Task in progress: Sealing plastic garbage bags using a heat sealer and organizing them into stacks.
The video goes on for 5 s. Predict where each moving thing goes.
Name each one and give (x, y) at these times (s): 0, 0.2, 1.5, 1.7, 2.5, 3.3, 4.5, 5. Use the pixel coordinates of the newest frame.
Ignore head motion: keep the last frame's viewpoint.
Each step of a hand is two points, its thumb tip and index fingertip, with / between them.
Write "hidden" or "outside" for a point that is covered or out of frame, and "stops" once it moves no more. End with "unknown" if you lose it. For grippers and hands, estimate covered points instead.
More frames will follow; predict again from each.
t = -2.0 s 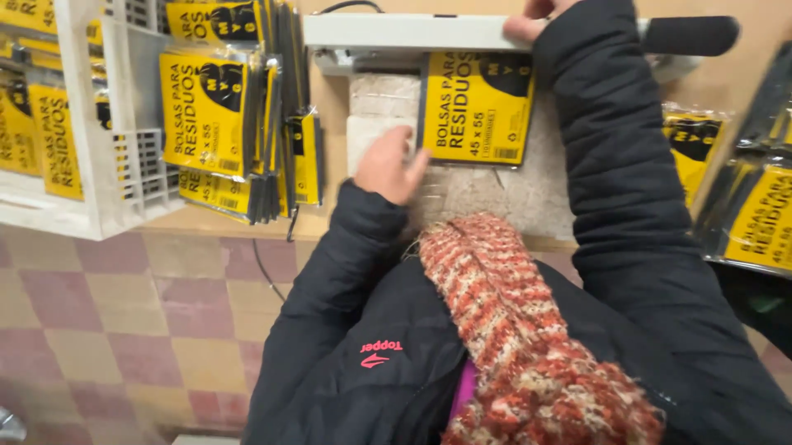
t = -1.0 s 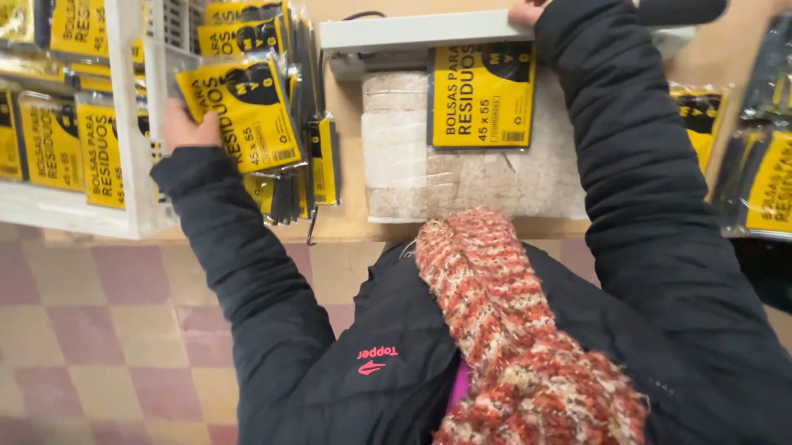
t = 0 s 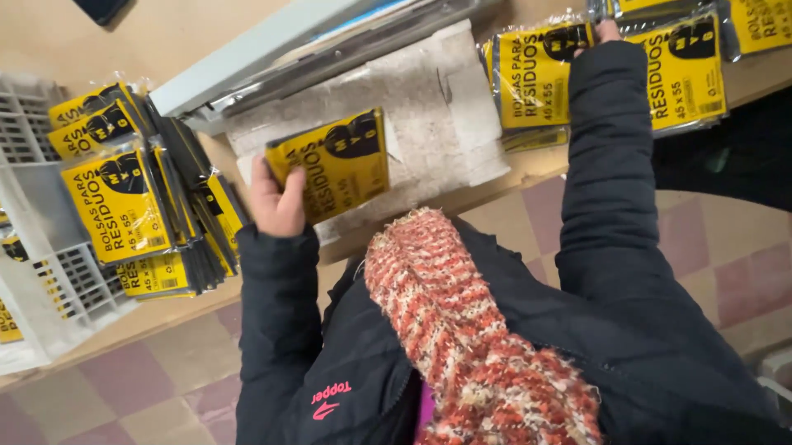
heat sealer lever arm: (316, 25) (316, 25) (309, 40) (306, 41) (333, 25) (280, 56) stops
yellow garbage bag pack: (542, 74) (532, 70) (556, 58) (556, 58) (556, 58) (556, 58) hidden hidden
yellow garbage bag pack: (332, 164) (350, 161) (361, 97) (365, 102) (365, 102) (363, 83) (548, 79) (548, 79)
yellow garbage bag pack: (118, 204) (118, 204) (118, 204) (118, 204) (123, 199) (344, 167) (354, 150) (348, 108)
left hand: (298, 168)/(288, 150) (314, 156)/(304, 136) (285, 78)/(280, 90) (236, 140)/(206, 133) (173, 222)/(162, 211) (323, 160)/(286, 146) (298, 135)/(299, 130) (302, 100)/(291, 105)
right hand: (571, 49)/(590, 21) (522, 53)/(555, 19) (333, 12)/outside (340, 18)/(360, 2) (350, 18)/(370, 8) (376, 68)/(392, 52) (383, 89)/(384, 89) (372, 52)/(385, 50)

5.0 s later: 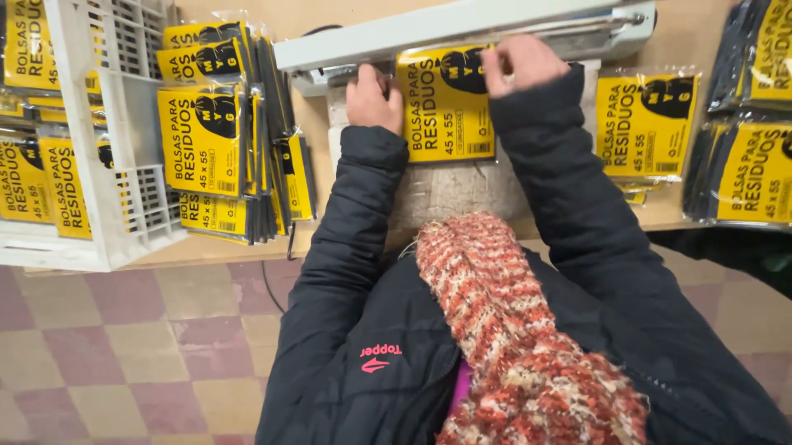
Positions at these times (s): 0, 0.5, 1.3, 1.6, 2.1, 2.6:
heat sealer lever arm: (458, 17) (464, 40) (470, 37) (480, 30) (489, 14) (460, 17)
yellow garbage bag pack: (445, 103) (454, 109) (454, 109) (454, 109) (454, 109) (456, 87)
yellow garbage bag pack: (202, 138) (202, 138) (188, 143) (206, 129) (413, 165) (418, 165)
left hand: (393, 83)/(383, 85) (389, 92)/(378, 100) (230, 162)/(222, 150) (233, 166)/(218, 140) (414, 163)/(399, 147) (388, 132)/(365, 122)
right hand: (489, 55)/(502, 56) (465, 17)/(487, 5) (480, 26)/(496, 17) (470, 22)/(493, 15) outside (489, 83)/(508, 64)

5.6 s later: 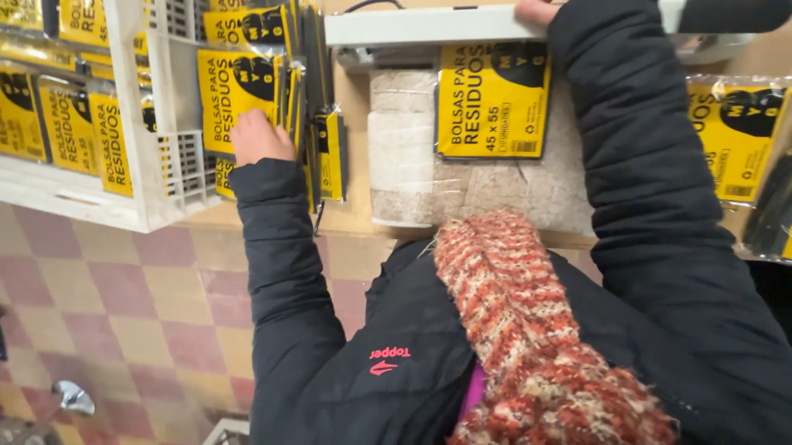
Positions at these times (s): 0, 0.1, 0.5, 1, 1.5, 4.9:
heat sealer lever arm: hidden hidden (526, 44) (589, 36) (589, 36) (553, 6)
yellow garbage bag pack: (493, 99) (493, 99) (493, 99) (503, 87) (683, 129) (740, 125)
yellow garbage bag pack: (241, 99) (239, 101) (248, 88) (464, 159) (438, 158) (504, 82)
yellow garbage bag pack: hidden hidden (274, 113) (274, 113) (274, 113) (372, 82)
left hand: (277, 128)/(265, 116) (277, 129)/(263, 115) (263, 130)/(257, 111) (467, 179)/(450, 148) (417, 114)/(395, 99) (371, 131)/(369, 121)

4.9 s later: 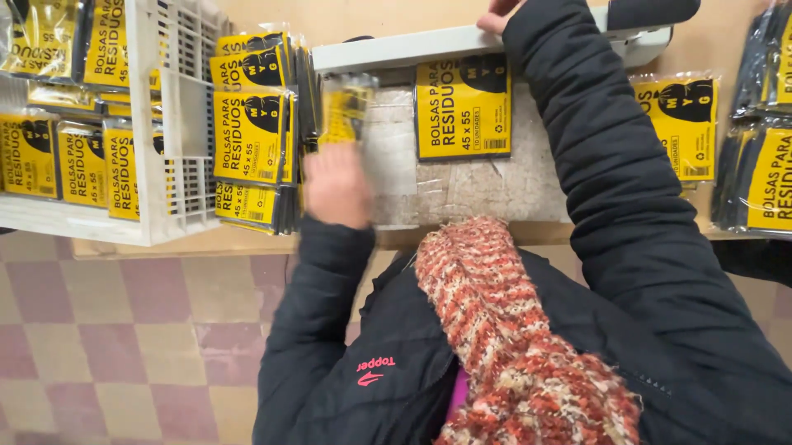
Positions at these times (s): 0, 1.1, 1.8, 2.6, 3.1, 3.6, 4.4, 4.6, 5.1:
heat sealer lever arm: (483, 37) (477, 47) (477, 47) (477, 47) (499, 44) (499, 49) (504, 43) (504, 44) (519, 30)
yellow garbage bag pack: (463, 105) (663, 125) (691, 135) stops
yellow garbage bag pack: (344, 114) (409, 170) (469, 203) (460, 132) (464, 123) (471, 121) (474, 113) (477, 113) (479, 109)
left hand: (348, 158)/(345, 149) (380, 114)/(362, 114) (388, 197)/(389, 202) (416, 100)/(404, 104) (413, 92)/(406, 93) (421, 100)/(411, 105) (447, 128)/(427, 144) (455, 128)/(430, 128) (462, 140)/(433, 105)
right hand: (545, 7)/(551, 14) (684, 110)/(720, 89) (536, 165)/(535, 163) (517, 62)/(529, 57) (482, 30)/(508, 17) (489, 44)/(510, 32) (492, 41)/(512, 28) (494, 38)/(513, 27) (519, 20)/(528, 7)

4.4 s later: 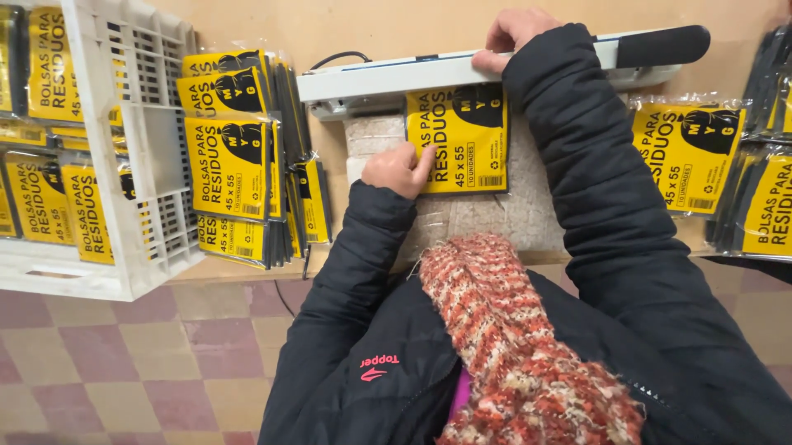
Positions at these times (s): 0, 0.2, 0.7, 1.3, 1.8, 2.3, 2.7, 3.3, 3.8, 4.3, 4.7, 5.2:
heat sealer lever arm: (489, 67) (489, 65) (506, 47) (483, 32) stops
yellow garbage bag pack: (458, 138) (461, 135) (466, 123) (459, 143) (616, 162) hidden hidden hidden hidden hidden hidden hidden
stack of yellow garbage bag packs: hidden hidden hidden hidden hidden (617, 174) (625, 181) (651, 193) (678, 119) (536, 119) (552, 139) (541, 163)
left hand: (432, 148)/(412, 164) (440, 148)/(415, 147) (449, 158)/(418, 122) (442, 174)/(427, 154) (612, 170)/(620, 136) (634, 157)/(623, 111) (654, 180)/(646, 151) (701, 199)/(735, 160) (594, 111)/(609, 95) (509, 169)/(491, 88) (530, 165)/(508, 109) (454, 174)/(490, 128)
right hand: (477, 60)/(499, 47) (480, 55)/(500, 44) (506, 35)/(516, 22) (479, 142)/(496, 117) (645, 145)/(664, 124) (619, 194)/(684, 159) (623, 208)/(680, 173) (625, 210)/(650, 172) (684, 155)/(670, 130) (569, 123)/(561, 98) (554, 160)/(585, 108) (565, 174)/(551, 150)

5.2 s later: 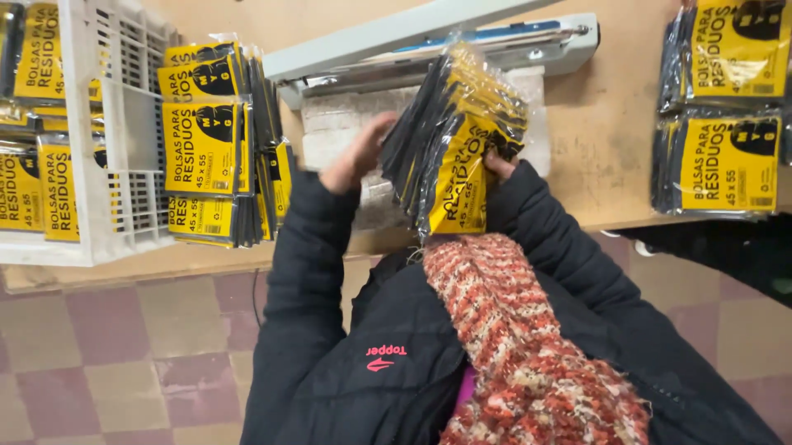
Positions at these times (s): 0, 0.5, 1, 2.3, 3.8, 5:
stack of yellow garbage bag packs: (458, 142) (436, 118) (450, 101) (430, 123) outside hidden
left hand: (365, 152)/(405, 111) (386, 166)/(409, 135) (413, 142)/(390, 88) (412, 151)/(435, 126) outside (345, 148)/(335, 155)
right hand: (486, 154)/(472, 133) (454, 180)/(460, 135) (489, 90)/(464, 62) (447, 148)/(440, 120) outside (765, 30)/(747, 26)

